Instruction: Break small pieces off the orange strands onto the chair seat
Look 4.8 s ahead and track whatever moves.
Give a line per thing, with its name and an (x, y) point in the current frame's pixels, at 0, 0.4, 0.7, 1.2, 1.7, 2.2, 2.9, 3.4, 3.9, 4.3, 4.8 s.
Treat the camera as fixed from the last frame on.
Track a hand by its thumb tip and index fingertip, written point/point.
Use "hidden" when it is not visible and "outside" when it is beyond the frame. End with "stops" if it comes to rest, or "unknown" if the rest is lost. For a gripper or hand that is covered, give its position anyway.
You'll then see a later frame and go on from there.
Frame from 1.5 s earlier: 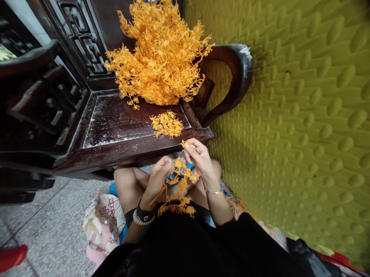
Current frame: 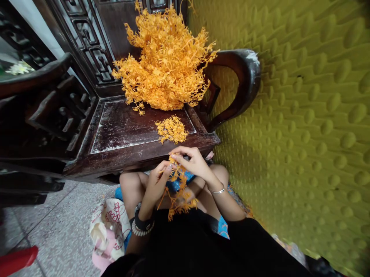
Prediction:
orange branching strand: (179, 189) (178, 186) (179, 190) (180, 194) (176, 189) (178, 195) (178, 196) (176, 190) (172, 184) (173, 181) (174, 181)
small orange sprig: hidden hidden hidden hidden hidden hidden (178, 165) (189, 137) (180, 125) (179, 121) hidden
left hand: (171, 165)/(175, 169) (168, 165)/(172, 174) (167, 166)/(168, 173) (165, 167)/(163, 176) (172, 166)/(173, 177) (171, 167)/(169, 177) (171, 166)/(166, 177) (162, 165)/(161, 178) (155, 160)/(153, 173) (153, 158)/(151, 171) (169, 162)/(165, 162)
right hand: (172, 156)/(169, 156) (177, 156)/(176, 167) (176, 160)/(177, 170) (176, 158)/(180, 173) (181, 166)/(179, 170) (176, 162)/(179, 171) (181, 156)/(174, 165) (191, 132)/(190, 143) (183, 126)/(178, 122) (182, 124)/(179, 116) (167, 151)/(168, 159)

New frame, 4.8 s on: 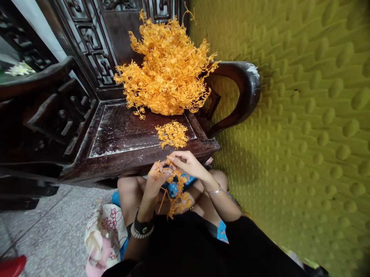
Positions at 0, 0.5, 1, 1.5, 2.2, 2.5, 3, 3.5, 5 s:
orange branching strand: (175, 189) (174, 191) (175, 190) (184, 203) (178, 179) (171, 177) (171, 185) (171, 196) (166, 191)
small orange sprig: hidden hidden (174, 164) (184, 148) (177, 130) hidden hidden hidden hidden
small orange sprig: hidden hidden hidden hidden hidden hidden hidden (167, 166) (181, 128)
left hand: (170, 169)/(166, 168) (173, 171)/(174, 173) (175, 172)/(174, 178) (171, 174)/(171, 185) (154, 163)/(161, 160) (154, 161)/(164, 156) (163, 170)/(164, 161) (170, 173)/(173, 175) (148, 165)/(150, 166)
right hand: (169, 157)/(169, 165) (171, 168)/(170, 168) (173, 163)/(173, 165) (187, 146)/(183, 146) (177, 134)/(174, 127) (166, 177)/(160, 171) (166, 170)/(168, 171) (168, 164)/(172, 167) (182, 127)/(181, 129)

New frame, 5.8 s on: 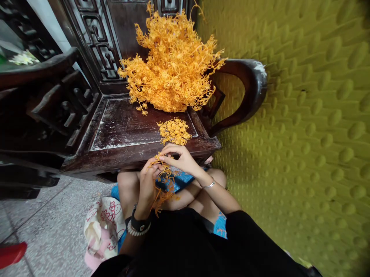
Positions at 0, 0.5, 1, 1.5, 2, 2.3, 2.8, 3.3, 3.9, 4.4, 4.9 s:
orange branching strand: (164, 183) (168, 185) (166, 190) (166, 187) (164, 182) (164, 183) (165, 185) (171, 204) (163, 178) (161, 175) (163, 179)
small orange sprig: hidden (166, 158) (166, 160) (179, 137) (177, 132) hidden hidden hidden hidden hidden hidden
small orange sprig: hidden hidden hidden hidden hidden hidden (168, 166) (180, 153) (181, 127) hidden hidden
left hand: (158, 162)/(160, 160) (165, 167)/(166, 168) (159, 166)/(160, 170) (157, 164)/(159, 166) (150, 159)/(151, 159) (151, 158)/(153, 159) (167, 166)/(166, 168) (149, 161)/(151, 174) (154, 158)/(155, 160) (156, 160)/(157, 157) (157, 162)/(159, 163)
right hand: (159, 158)/(158, 159) (167, 158)/(167, 158) (168, 159)/(170, 161) (179, 135)/(180, 136) (176, 131)/(176, 132) (163, 165)/(162, 162) (169, 163)/(174, 169) (181, 149)/(182, 155) (180, 127)/(180, 127) (158, 162)/(158, 160) (162, 171)/(164, 174)

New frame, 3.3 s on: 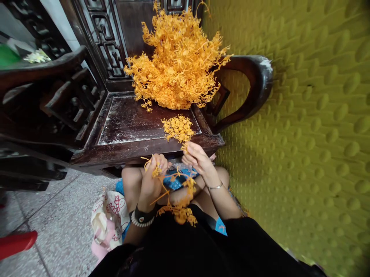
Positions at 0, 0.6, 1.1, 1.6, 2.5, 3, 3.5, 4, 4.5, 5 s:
orange branching strand: (176, 195) (168, 172) (165, 168) (168, 172) (178, 181) (152, 185) (154, 182) (160, 184) (161, 166) (167, 167)
small orange sprig: (184, 147) (185, 123) hidden hidden hidden hidden hidden hidden hidden hidden
small orange sprig: hidden hidden hidden (169, 158) (182, 143) (185, 120) hidden hidden hidden hidden
left hand: (155, 153)/(157, 166) (159, 152)/(160, 154) (161, 154)/(161, 151) (162, 156)/(164, 157) (147, 152)/(149, 152) (126, 147)/(130, 146) (125, 148)/(128, 148) (124, 148)/(130, 149) (141, 153)/(110, 145) (126, 170)/(123, 159)
right hand: (185, 143)/(187, 150) (185, 124)/(184, 124) (163, 156)/(163, 154) (167, 164)/(168, 167) (181, 144)/(181, 148) (186, 118)/(185, 117) (189, 117)/(190, 112) (174, 166)/(171, 165) (177, 152)/(177, 150) (178, 147)/(178, 146)

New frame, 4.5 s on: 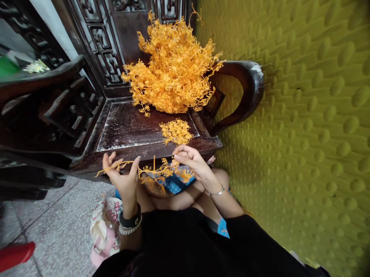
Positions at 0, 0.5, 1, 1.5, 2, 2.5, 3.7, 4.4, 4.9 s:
orange branching strand: (159, 172) (164, 172) (174, 176) (174, 172) (171, 173) (171, 176) (169, 169) (161, 178) (165, 181)
small orange sprig: hidden hidden hidden hidden hidden (172, 167) (181, 127) hidden hidden
left hand: (139, 159)/(108, 152) (124, 177)/(120, 166) (172, 165)/(175, 166) (169, 166)/(174, 168) (167, 167)/(170, 171) (167, 170)/(170, 175) (156, 161)/(159, 167) (157, 162)/(159, 167) (161, 162)/(161, 172)
right hand: (174, 157)/(175, 154) (175, 153)/(174, 152) (171, 154)/(171, 146) (179, 166)/(169, 152) (175, 166)/(174, 166) (175, 170)/(170, 171) (181, 126)/(180, 133) (155, 159)/(156, 163) (160, 157)/(161, 160)

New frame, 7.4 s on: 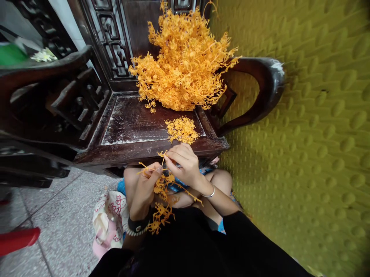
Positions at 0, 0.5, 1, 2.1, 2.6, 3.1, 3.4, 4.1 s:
orange branching strand: (163, 194) (163, 208) (162, 181) (169, 174) (173, 172) (168, 183) (168, 179) (168, 175)
small orange sprig: (162, 155) (196, 122) (188, 130) hidden hidden hidden hidden hidden
small orange sprig: hidden hidden hidden hidden (176, 159) (187, 136) (187, 125) hidden
left hand: (162, 167)/(158, 176) (161, 172)/(159, 181) (153, 157)/(155, 167) (160, 157)/(161, 170) (176, 170)/(167, 174) (172, 168)/(165, 165) (167, 163)/(166, 157) (169, 162)/(163, 151)
right hand: (167, 156)/(165, 159) (194, 127)/(190, 131) (189, 128)/(187, 133) (174, 157)/(168, 143) (176, 154)/(176, 156) (188, 134)/(185, 133) (190, 125)/(184, 125) (174, 145)/(171, 148)

